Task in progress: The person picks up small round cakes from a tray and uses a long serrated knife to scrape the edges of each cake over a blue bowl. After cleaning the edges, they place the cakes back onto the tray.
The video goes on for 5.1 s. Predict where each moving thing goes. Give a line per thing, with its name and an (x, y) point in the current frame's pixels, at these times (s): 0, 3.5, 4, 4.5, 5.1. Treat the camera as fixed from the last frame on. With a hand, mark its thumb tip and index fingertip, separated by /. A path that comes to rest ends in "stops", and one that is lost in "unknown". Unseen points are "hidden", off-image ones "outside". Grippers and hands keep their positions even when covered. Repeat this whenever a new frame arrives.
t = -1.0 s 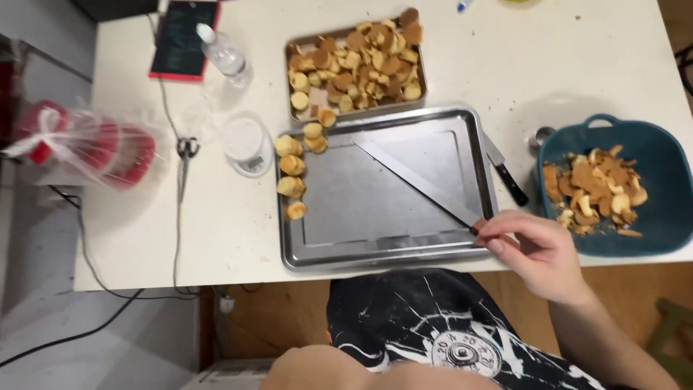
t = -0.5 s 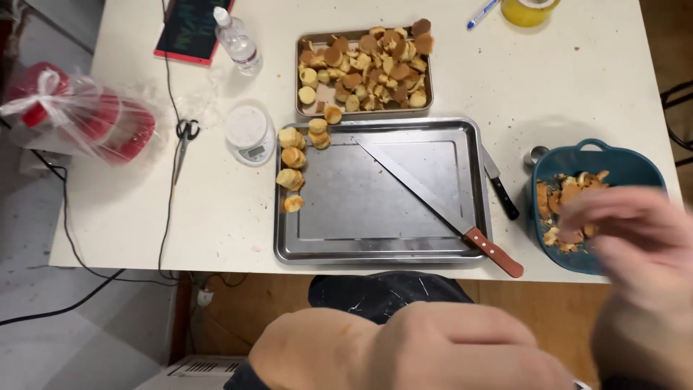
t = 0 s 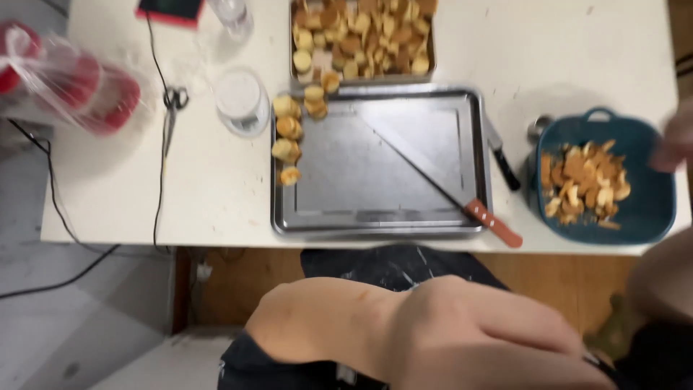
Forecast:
long serrated knife with wooden handle: (439, 180) (447, 175) (471, 188) (490, 149) (460, 151)

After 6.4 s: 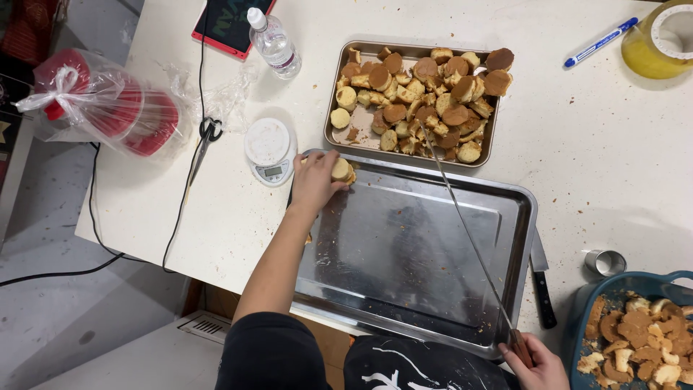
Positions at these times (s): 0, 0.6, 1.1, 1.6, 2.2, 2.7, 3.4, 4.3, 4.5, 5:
long serrated knife with wooden handle: (475, 248) (473, 250) (474, 253) (477, 234) (466, 250) (446, 261) (435, 264) stops
left hand: (346, 190)/(335, 156) (345, 191)/(342, 169) (339, 194)/(337, 175) (295, 210)/(289, 191) (319, 208)/(310, 187) (328, 183)/(329, 158) (352, 197)/(356, 174) (336, 191)/(350, 175) (327, 189)/(343, 170) (332, 184)/(341, 168)
right hand: (505, 352)/(507, 339) (501, 350)/(505, 337) (500, 348)/(503, 334) (506, 347)/(509, 333) (483, 364)/(489, 350) (448, 376)/(457, 368) (425, 374)/(434, 373) (425, 372)/(434, 363) stops

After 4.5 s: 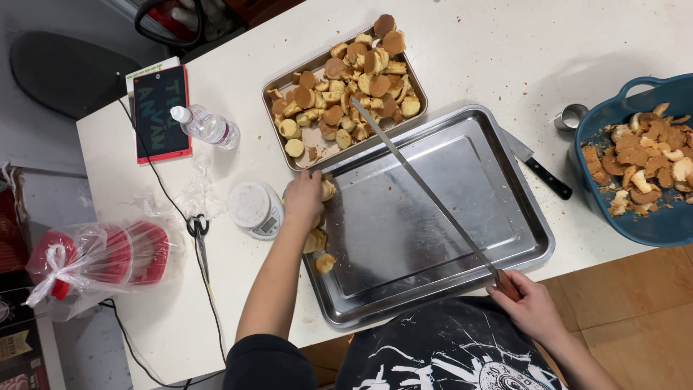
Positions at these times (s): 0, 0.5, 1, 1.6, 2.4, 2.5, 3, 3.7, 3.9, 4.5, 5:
long serrated knife with wooden handle: (435, 202) (437, 202) (437, 203) (438, 204) (476, 181) (471, 184) (510, 206) (517, 188) (516, 184) (521, 188) (492, 229)
left hand: (315, 202)/(318, 179) (316, 196)/(315, 178) (319, 197)/(332, 176) (320, 202)/(316, 164) (317, 273)/(300, 266) (315, 263)/(294, 256) (319, 268)/(301, 259) (336, 259)/(317, 239) (338, 257)/(317, 238) (328, 264)/(309, 248) (331, 272)/(316, 260)
right hand: (491, 291)/(495, 280) (493, 291)/(498, 282) (492, 290)/(497, 283) (492, 292)/(498, 286) (514, 287)/(515, 287) (513, 287)/(515, 288) (518, 309)/(522, 311) (532, 296)/(534, 300) (529, 296)/(531, 301) (531, 297)/(533, 302) (537, 307)/(545, 310)

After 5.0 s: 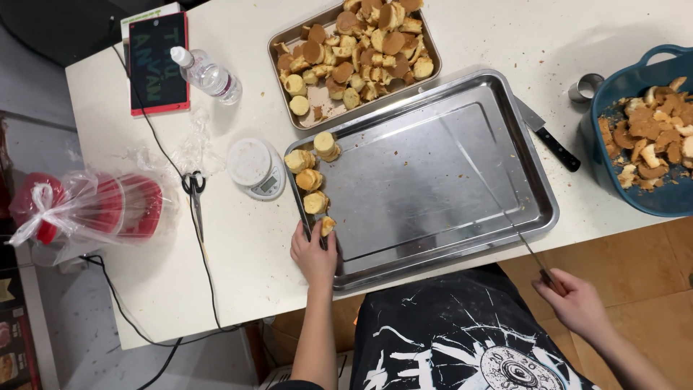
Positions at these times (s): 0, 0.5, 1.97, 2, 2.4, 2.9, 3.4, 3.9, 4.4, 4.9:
long serrated knife with wooden handle: (499, 206) (595, 152) (640, 95) (638, 97) (618, 111) (497, 88) (469, 102) (453, 114) (471, 106) (463, 110)
small round cake with brown crust: hidden hidden hidden hidden (394, 64) (499, 171) (502, 190) (489, 197) (502, 199) (499, 195)
left hand: (334, 235)/(320, 223) (354, 229)/(340, 213) (404, 74)/(386, 69) (404, 75)/(387, 68) (405, 68)/(398, 66) (478, 166)/(484, 146) (483, 183)/(493, 159) (471, 191)/(483, 170) (490, 197)/(492, 175) (482, 193)/(492, 172)
right hand: (537, 283)/(544, 287) (579, 287)/(579, 288) (632, 231)/(624, 238) (628, 234)/(620, 241) (598, 247)/(588, 252) (600, 254)/(561, 285) (599, 265)/(563, 300) (594, 273)/(555, 301) (600, 267)/(565, 301) (609, 273)/(567, 303)

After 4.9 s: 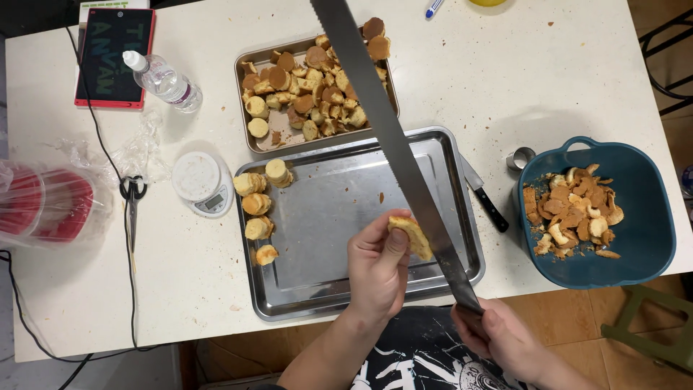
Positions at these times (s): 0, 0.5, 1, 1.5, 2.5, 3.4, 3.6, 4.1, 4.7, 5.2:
long serrated knife with wooden handle: (400, 157) (382, 153) (385, 149) (451, 154) (618, 162) (692, 177) outside outside outside (681, 163)
small round cake with brown crust: (412, 236) (412, 239) (419, 239) (406, 232) (505, 233) outside outside outside outside outside
left hand: (398, 232)/(409, 215) (402, 234)/(413, 217) (405, 230)/(422, 216) (391, 203)/(408, 217) (505, 220)/(506, 220) outside outside outside outside outside
right hand: (495, 312)/(467, 336) (488, 312)/(462, 330) (485, 310)/(462, 323) (517, 306)/(493, 319) (658, 301)/(625, 322) outside outside outside outside outside

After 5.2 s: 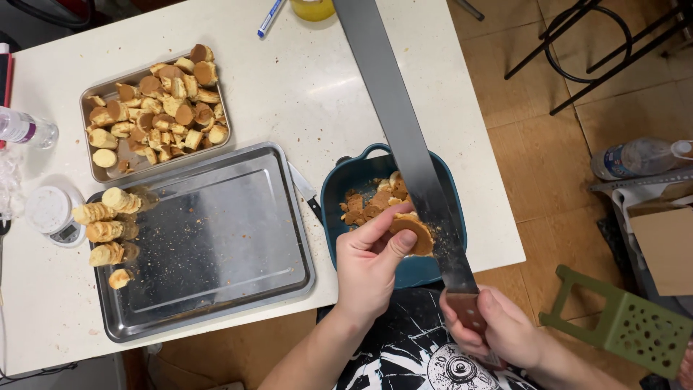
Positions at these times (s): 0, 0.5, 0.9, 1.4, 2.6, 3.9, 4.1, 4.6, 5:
long serrated knife with wooden handle: (409, 152) (403, 148) (401, 145) (395, 145) (395, 140) (367, 138) (362, 136) (361, 137) (483, 114)
left hand: (412, 235)/(409, 207) (413, 230)/(409, 203) (416, 232)/(412, 204) (402, 226)/(409, 207) (411, 240)/(408, 204) (409, 240)/(423, 234) (410, 240)/(427, 231) (444, 264)/(426, 199) (399, 226)/(420, 208)
right hand: (486, 289)/(455, 324) (483, 283)/(454, 320) (478, 278)/(450, 315) (474, 281)/(447, 314) (469, 264)/(443, 305) (462, 268)/(439, 302) (458, 267)/(435, 301) (457, 263)/(437, 293) (483, 261)/(454, 270)

